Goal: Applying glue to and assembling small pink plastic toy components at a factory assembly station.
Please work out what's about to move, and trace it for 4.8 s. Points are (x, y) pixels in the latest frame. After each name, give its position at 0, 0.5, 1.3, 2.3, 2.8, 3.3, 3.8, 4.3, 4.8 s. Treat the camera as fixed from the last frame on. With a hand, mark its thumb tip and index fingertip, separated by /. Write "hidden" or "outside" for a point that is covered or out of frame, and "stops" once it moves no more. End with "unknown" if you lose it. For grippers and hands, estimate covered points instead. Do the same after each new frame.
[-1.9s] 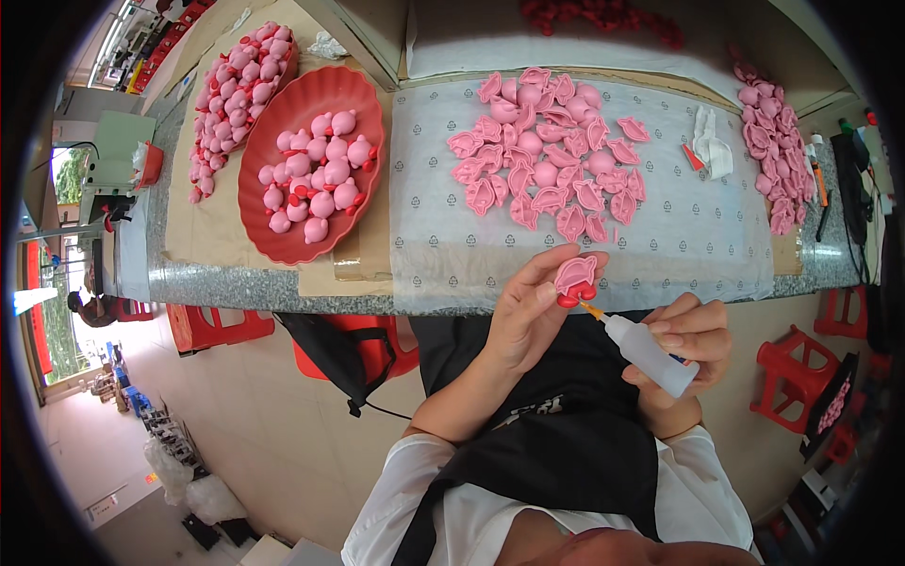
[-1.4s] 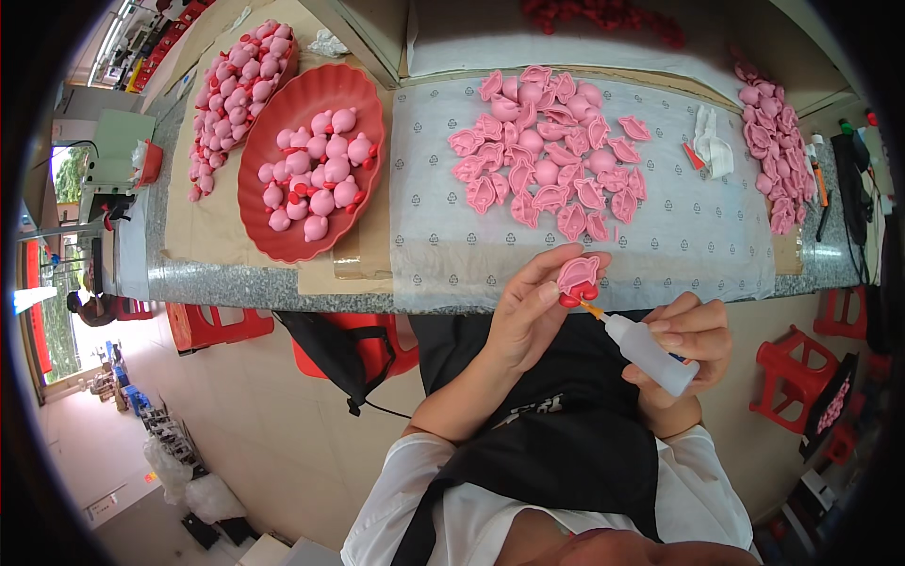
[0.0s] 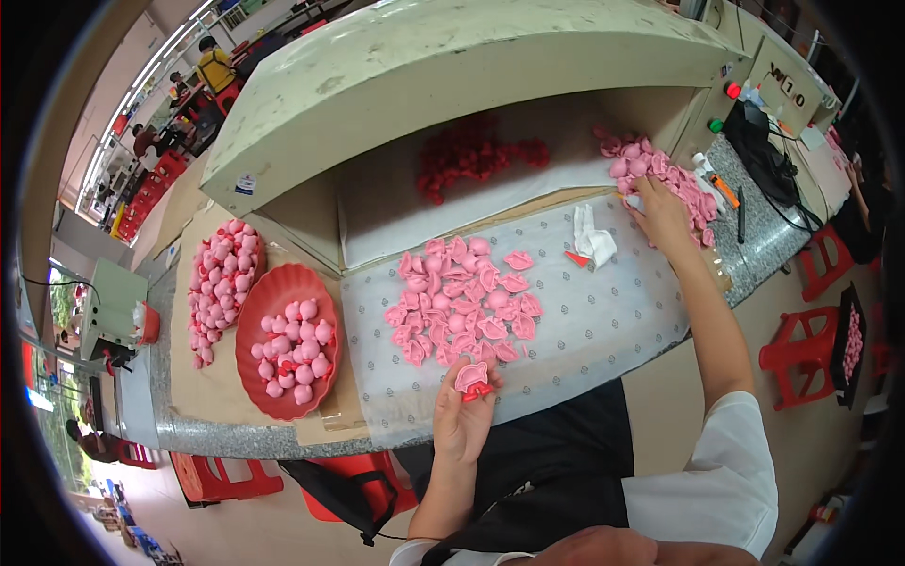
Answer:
translucent glue bottle with orange nozzle: (635, 202) (619, 303) (568, 380) (532, 386) (544, 374) (538, 415) (520, 401) (533, 395) (612, 239)
pink toy half-shell with red feet: (472, 379) (480, 374) (520, 387) (507, 396) (512, 389) (496, 415) (479, 409) (478, 405) (467, 376)
pink domed toy half: hidden (594, 302) (525, 382) (505, 390) (515, 383) (501, 412) (482, 409) (481, 405) (467, 373)
left hand: (451, 391)/(462, 356) (452, 385)/(475, 353) (507, 390)/(517, 350) (508, 410)/(517, 378) (492, 410)/(486, 367) (503, 426)/(492, 412) (463, 420)/(464, 406) (463, 416)/(464, 397) (449, 381)/(474, 361)
right hand: (635, 207)/(642, 186) (604, 314)/(604, 293) (538, 398)/(527, 368) (521, 383)/(505, 387) (518, 397)/(513, 372) (504, 430)/(502, 403) (486, 427)/(487, 399) (492, 414)/(500, 401) (603, 246)/(597, 228)

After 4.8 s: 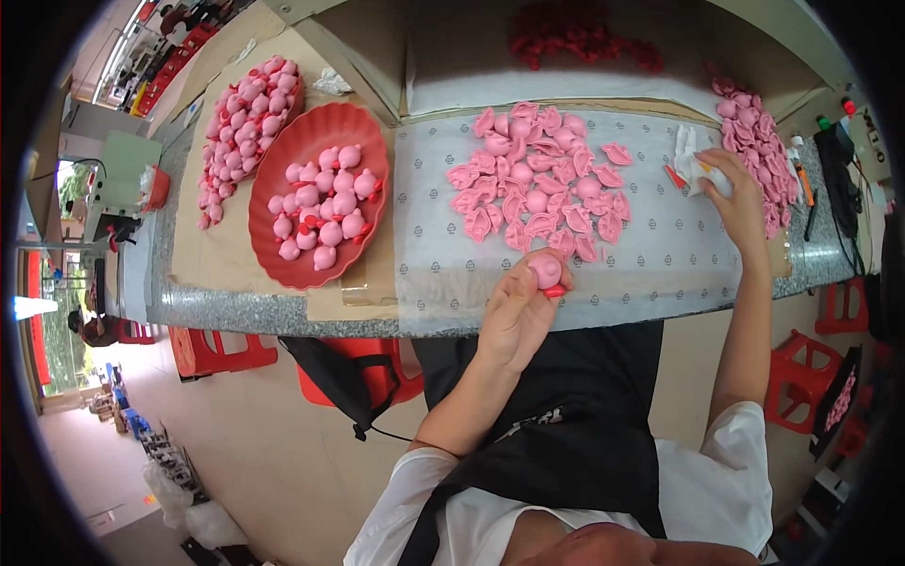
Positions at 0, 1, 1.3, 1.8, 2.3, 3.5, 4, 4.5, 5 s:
translucent glue bottle with orange nozzle: (715, 180) (680, 284) (604, 327) (713, 264) (629, 304) (611, 305) (638, 315) (643, 322) (698, 324)
pink toy half-shell with red feet: (546, 273) (560, 282) (548, 297) (554, 275) (568, 297) (563, 297) (589, 303) (601, 309) (690, 312)
pink domed toy half: (546, 269) (564, 280) (562, 277) (558, 272) (573, 297) (567, 297) (594, 303) (603, 308) (689, 314)
folded white tissue: (694, 171) (639, 269) (560, 293) (679, 235) (669, 234) stops
left hand: (526, 274)/(555, 258) (581, 294)/(560, 263) (565, 299)/(557, 265) (574, 291)/(553, 258) (554, 309)/(553, 281) (553, 305)/(551, 277) (582, 312)/(581, 283) (601, 317)/(604, 278) (704, 326)/(694, 287)
right hand: (704, 182)/(704, 162) (631, 284)/(650, 273) (567, 305)/(577, 294) (682, 250)/(696, 241) (579, 315)/(593, 297) (565, 316)/(577, 287) (590, 322)/(605, 295) (611, 328)/(621, 302) (674, 337)/(700, 315)

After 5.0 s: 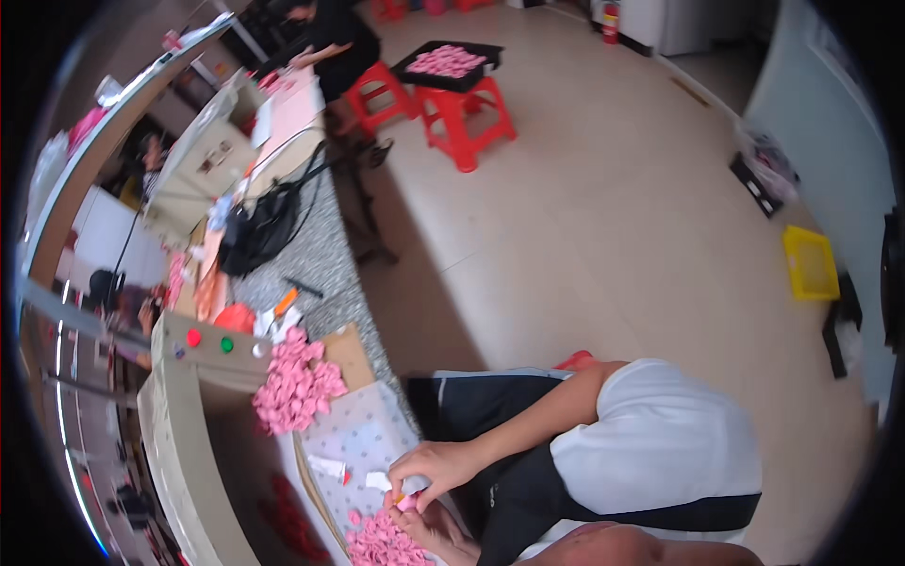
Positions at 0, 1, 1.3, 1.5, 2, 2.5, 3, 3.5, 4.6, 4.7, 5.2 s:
translucent glue bottle with orange nozzle: (414, 484) (441, 555) (449, 554) (458, 549) (451, 545) (437, 522) (430, 531) (375, 473) (341, 518) (373, 533) (408, 538)
pink toy half-shell with red feet: (407, 502) outside outside outside outside (454, 550) (444, 556) hidden hidden hidden hidden
pink domed toy half: (409, 502) outside outside outside outside (452, 549) (442, 556) hidden hidden hidden hidden
hollow pink toy half-shell: hidden hidden hidden hidden hidden hidden hidden hidden outside (385, 564) (402, 560)
red plastic toy feet: hidden hidden hidden hidden hidden hidden hidden hidden (347, 537) (375, 550) (400, 550)
left hand: (407, 502)/(396, 489) outside outside outside outside (465, 539)/(446, 553) (452, 559)/outside outside outside outside (404, 558)/(398, 563)
right hand: (428, 504)/(408, 485) outside outside outside (472, 564)/outside (453, 544)/(445, 543) (446, 547)/(428, 545) (385, 492)/(376, 490) (353, 531)/(343, 530) (382, 544)/(369, 544) (417, 544)/(397, 545)

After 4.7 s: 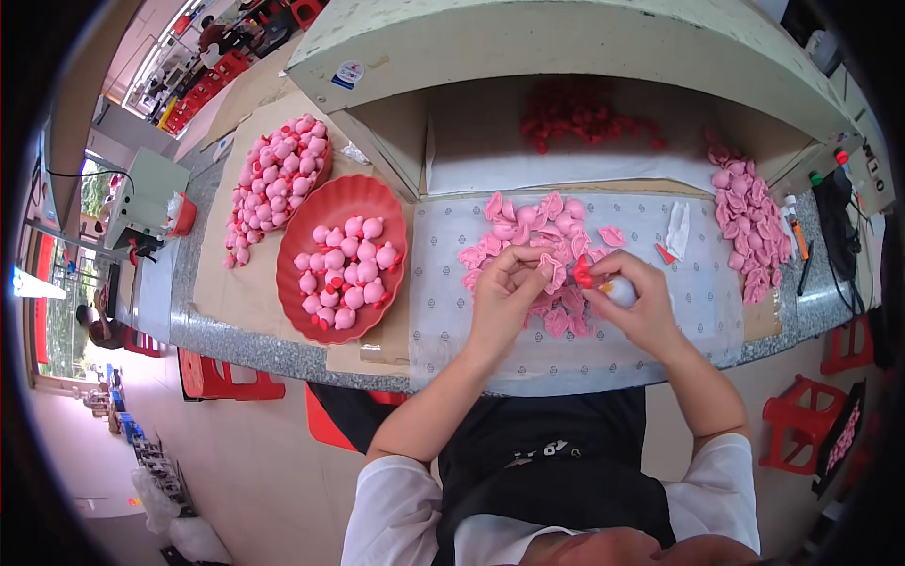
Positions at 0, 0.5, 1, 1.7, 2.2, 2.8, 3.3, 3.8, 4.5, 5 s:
translucent glue bottle with orange nozzle: (619, 291) (582, 321) (600, 316) (619, 324) (621, 330) (609, 342) (621, 326) (609, 350) (667, 364) (621, 402)
hollow pink toy half-shell: (552, 272) (547, 295) (553, 309) (579, 311) (580, 327) (569, 340) (573, 322) (572, 336) (568, 343) (577, 349)
red plastic toy feet: (583, 272) (563, 298) (572, 310) (596, 314) (596, 322) (584, 342) (594, 327) (583, 350) (563, 360) (569, 365)
left hand: (546, 266)/(545, 251) (550, 300)/(541, 285) (550, 321)/(544, 306) (570, 315)/(571, 302) (577, 319)/(577, 316) (570, 330)/(553, 336) (564, 320)/(560, 320) (557, 363)/(569, 311) (539, 342)/(576, 318) (551, 351)/(588, 328)
right hand: (592, 289)/(598, 271) (566, 325)/(576, 300) (569, 328)/(569, 307) (585, 327)/(589, 307) (587, 336)/(591, 318) (575, 350)/(577, 332) (584, 338)/(593, 320) (581, 358)/(590, 329) (663, 378)/(681, 342) (583, 424)/(633, 393)

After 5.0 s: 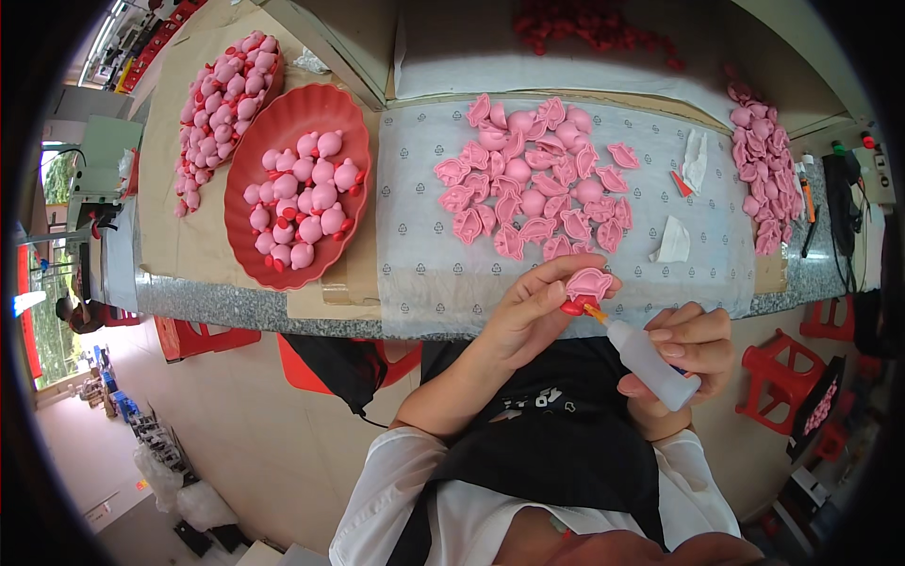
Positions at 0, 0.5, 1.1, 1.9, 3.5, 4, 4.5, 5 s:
translucent glue bottle with orange nozzle: (651, 364) (648, 365) (649, 370) (641, 373) (678, 338) (665, 343) (663, 353) (674, 354)
left hand: (558, 288)/(599, 257) (559, 290)/(601, 263) (562, 292)/(603, 262) (568, 297)/(602, 262) (565, 299)/(590, 251) (564, 295)/(588, 247) (559, 287)/(581, 241) (557, 285)/(583, 237)
right hand: (602, 389)/(666, 354) (599, 389)/(662, 352) (598, 394)/(661, 363) (593, 387)/(650, 362) (630, 349)/(697, 327) (612, 356)/(677, 333) (613, 367)/(672, 340) (622, 370)/(687, 339)

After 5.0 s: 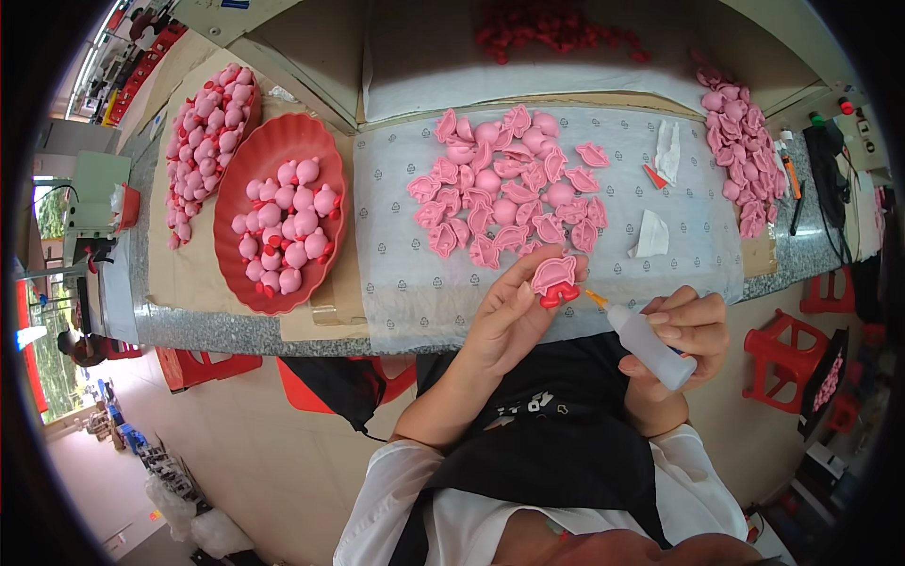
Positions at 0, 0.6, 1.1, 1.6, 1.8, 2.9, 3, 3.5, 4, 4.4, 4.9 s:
translucent glue bottle with orange nozzle: (651, 348) (654, 333) (664, 311) (667, 307) (670, 308) (665, 309) (667, 309) (644, 345) (644, 352) (630, 348) (632, 347)
right hand: (599, 368)/(661, 332) (614, 361)/(670, 320) (653, 337)/(684, 290) (661, 324)/(682, 285) (666, 324)/(685, 285) (657, 329)/(684, 289) (661, 331)/(685, 291) (607, 371)/(660, 327) (599, 380)/(659, 335) (589, 377)/(644, 332) (588, 376)/(649, 334)

